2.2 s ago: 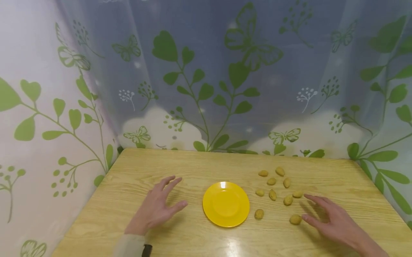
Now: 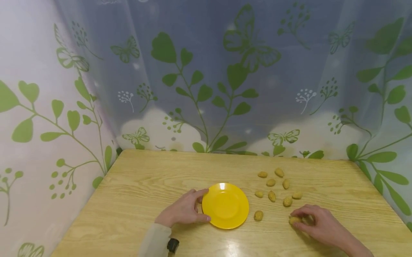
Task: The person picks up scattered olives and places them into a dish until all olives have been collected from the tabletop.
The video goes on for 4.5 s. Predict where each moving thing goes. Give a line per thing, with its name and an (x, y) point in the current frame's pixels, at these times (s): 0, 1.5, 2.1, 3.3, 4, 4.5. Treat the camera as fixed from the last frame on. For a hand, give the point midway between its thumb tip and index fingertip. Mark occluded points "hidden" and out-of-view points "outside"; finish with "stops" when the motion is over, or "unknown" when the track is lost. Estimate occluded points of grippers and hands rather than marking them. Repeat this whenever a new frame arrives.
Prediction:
yellow-green olive: (294, 221) (272, 211) (261, 208) (233, 212) (227, 215) (227, 216)
right hand: (287, 215) (267, 207) (255, 205) (231, 209) (224, 212) (224, 212)

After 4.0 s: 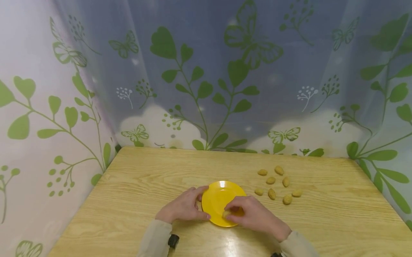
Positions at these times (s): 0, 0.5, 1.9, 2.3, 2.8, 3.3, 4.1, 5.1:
right hand: (224, 210) (224, 210) (240, 200) (251, 199) (257, 205) (257, 207) stops

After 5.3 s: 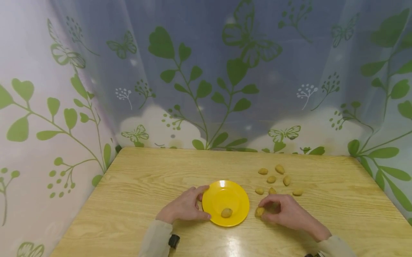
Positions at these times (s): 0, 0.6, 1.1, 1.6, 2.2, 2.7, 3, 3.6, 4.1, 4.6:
yellow-green olive: (259, 212) (253, 205) (244, 204) (235, 204) (228, 204) (221, 204) (220, 207) stops
right hand: (258, 208) (251, 202) (243, 201) (234, 201) (227, 200) (220, 202) (219, 204) (218, 205) (220, 203) (226, 200)

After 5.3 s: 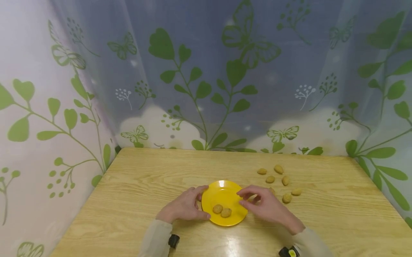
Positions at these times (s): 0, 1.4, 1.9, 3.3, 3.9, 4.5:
right hand: (237, 195) (273, 191) (280, 190) (281, 194) stops

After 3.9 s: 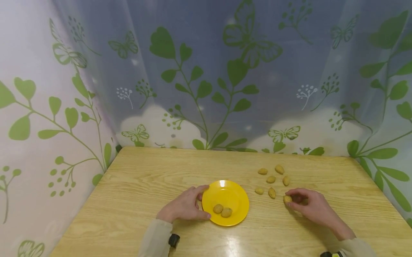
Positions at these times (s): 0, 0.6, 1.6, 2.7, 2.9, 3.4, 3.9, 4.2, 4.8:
yellow-green olive: (288, 199) (285, 199) (261, 195) (241, 205) (239, 207) stops
right hand: (281, 196) (279, 195) (258, 193) (239, 202) (236, 204) (234, 205) (233, 206) (234, 205) (239, 203)

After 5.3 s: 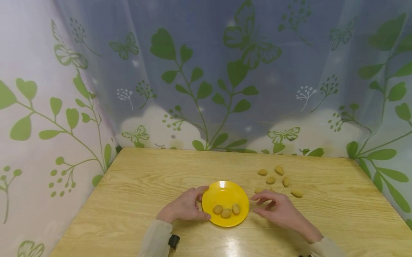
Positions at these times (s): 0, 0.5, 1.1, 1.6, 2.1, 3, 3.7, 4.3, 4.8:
yellow-green olive: (271, 193) (271, 193) (271, 193) (271, 193) (271, 193) (271, 193) (272, 192) (261, 193) (252, 194)
right hand: (250, 201) (262, 196) (269, 192) (270, 191) (269, 190) (266, 191) (268, 189) (259, 191) (249, 191)

